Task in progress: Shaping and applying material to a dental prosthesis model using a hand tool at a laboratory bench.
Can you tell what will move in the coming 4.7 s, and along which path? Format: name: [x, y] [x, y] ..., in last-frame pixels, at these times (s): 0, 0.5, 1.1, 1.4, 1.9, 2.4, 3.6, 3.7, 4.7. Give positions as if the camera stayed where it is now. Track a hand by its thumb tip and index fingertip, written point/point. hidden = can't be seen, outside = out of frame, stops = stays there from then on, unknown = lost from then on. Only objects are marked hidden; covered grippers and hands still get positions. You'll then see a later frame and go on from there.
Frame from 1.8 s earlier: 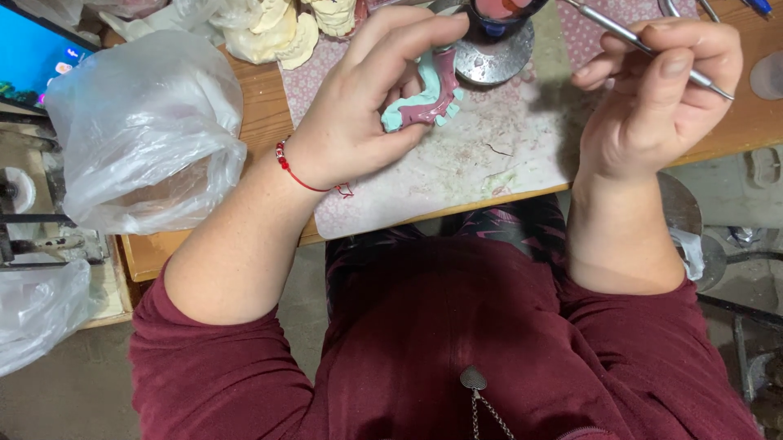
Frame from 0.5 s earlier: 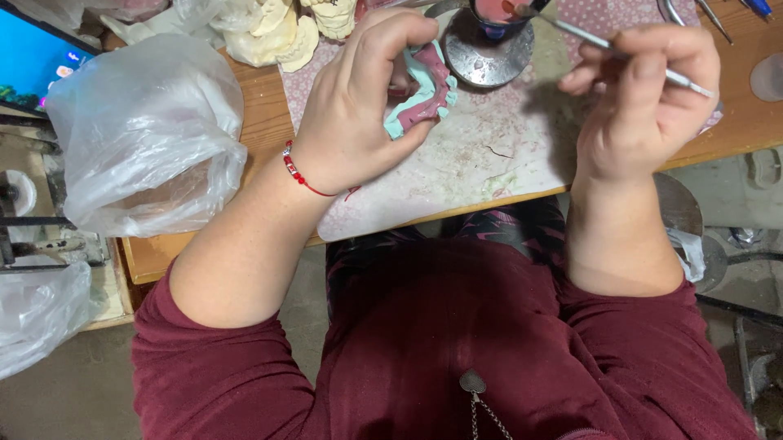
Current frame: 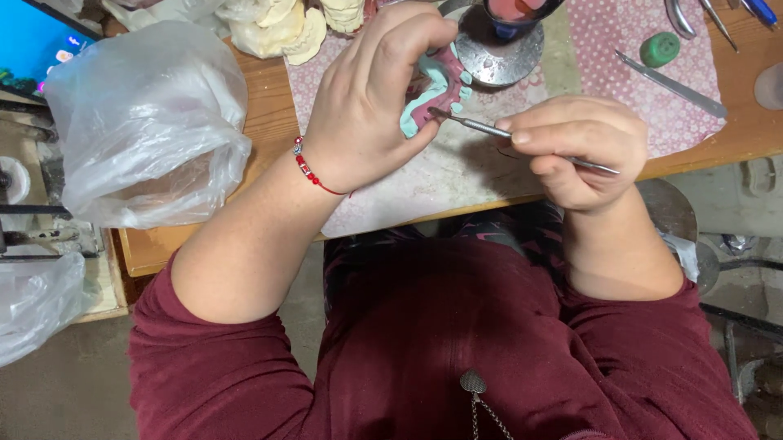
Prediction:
mint-green horseshoe dental model with pink wax: [439, 93] [438, 92] [441, 92] [441, 92] [437, 83] [435, 83] [451, 144] [453, 143] [471, 197]
metal wax spatula: [524, 141] [521, 135] [519, 136] [522, 138] [537, 142] [592, 94] [665, 36] [662, 50] [622, 76]
round metal alcohol burner: [499, 50] [499, 50] [499, 50] [499, 50] [499, 50] [499, 50] [499, 50] [499, 50] [533, 88]
left hand: [427, 99]/[447, 31] [425, 103]/[448, 30] [426, 98]/[457, 31] [427, 107]/[454, 27] [436, 111]/[446, 21] [433, 110]/[443, 15] [440, 171]/[477, 101] [440, 170]/[475, 99] [456, 242]/[497, 169]
right hand: [539, 160]/[517, 140] [532, 154]/[514, 138] [529, 153]/[510, 137] [535, 156]/[513, 140] [549, 153]/[526, 141] [617, 115]/[596, 103] [665, 53]/[682, 10] [657, 33]/[676, 19] [612, 68]/[617, 56]

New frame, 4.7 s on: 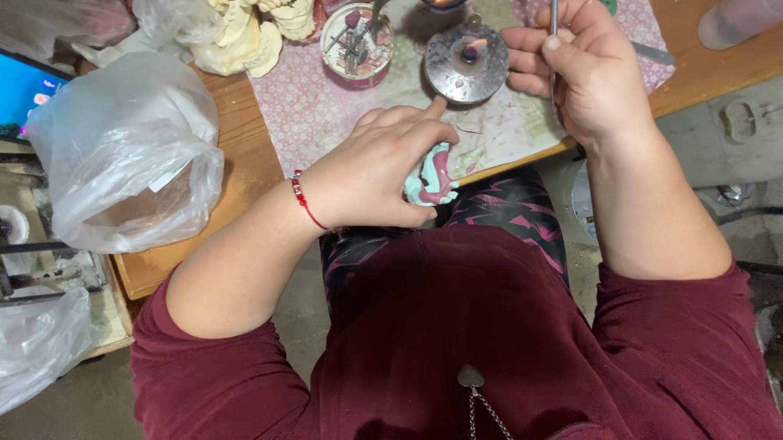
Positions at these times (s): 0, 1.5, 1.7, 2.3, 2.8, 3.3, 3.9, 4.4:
mint-green horseshoe dental model with pink wax: [433, 177] [418, 158] [417, 158] [416, 159] [414, 158] stops
metal wax spatula: [554, 43] [548, 27] stops
left hand: [426, 222]/[452, 147] [417, 190]/[443, 119] [417, 191]/[443, 120] [409, 187]/[439, 121] [409, 186]/[437, 123] [408, 187]/[439, 120] [400, 182]/[434, 123] [402, 186]/[436, 122]
right hand: [543, 37]/[545, 26] [494, 75]/[512, 86] [495, 90]/[507, 74] [488, 92]/[508, 85] [480, 93]/[503, 89] [466, 102]/[491, 87] [454, 102]/[464, 88] [461, 116]/[470, 80]

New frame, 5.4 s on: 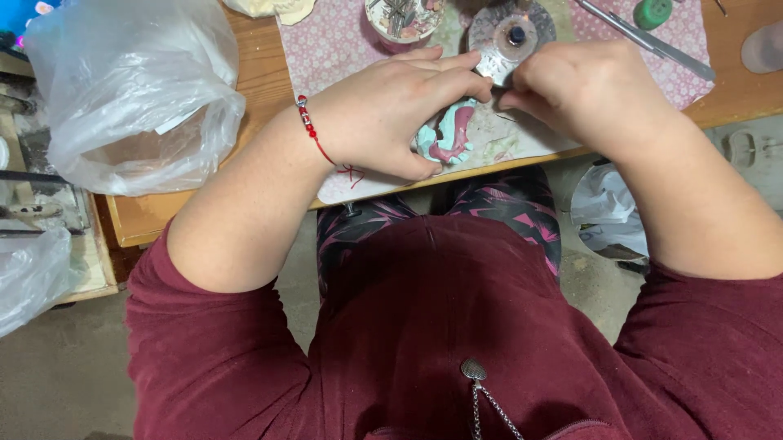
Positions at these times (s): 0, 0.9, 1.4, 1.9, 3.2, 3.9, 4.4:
mint-green horseshoe dental model with pink wax: [448, 134] [448, 138] [446, 147] [426, 133] [386, 140] stops
left hand: [429, 162]/[481, 102] [431, 167]/[480, 108] [434, 173]/[479, 116] [409, 177]/[459, 104] [416, 51]/outside [419, 27]/outside [403, 42]/outside

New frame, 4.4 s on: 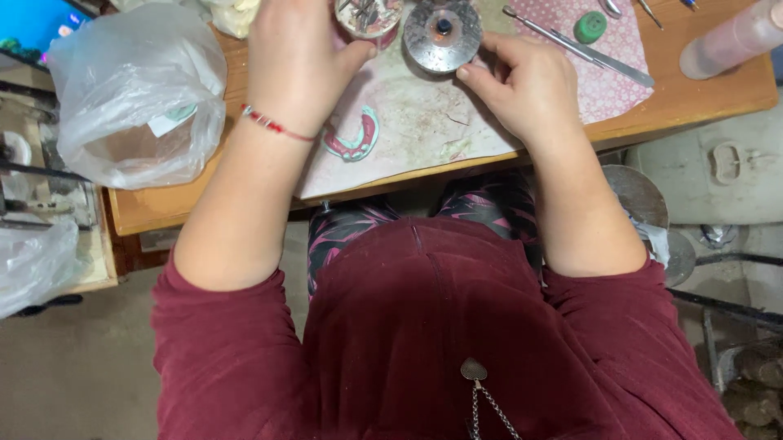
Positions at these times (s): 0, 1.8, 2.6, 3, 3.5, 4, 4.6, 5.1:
mint-green horseshoe dental model with pink wax: [352, 137] [155, 140] [169, 119] stops
small green cap: [590, 27] [590, 27] [590, 27] [590, 27] [590, 27] [590, 27] [601, 8] [570, 6]
left hand: [363, 48]/[333, 9] [170, 160]/[145, 161] [266, 183]/[251, 156] [326, 118]/[284, 66] [316, 76]/[274, 16] [324, 94]/[285, 38] [324, 103]/[301, 57] [318, 101]/[295, 55]
right hand: [466, 72]/[470, 46] [503, 49]/[514, 58] [522, 50]/[545, 63] [562, 49]/[584, 60] [565, 54]/[567, 54] [572, 56]/[577, 54] [591, 7]/[619, 9] [569, 15]/[591, 7]

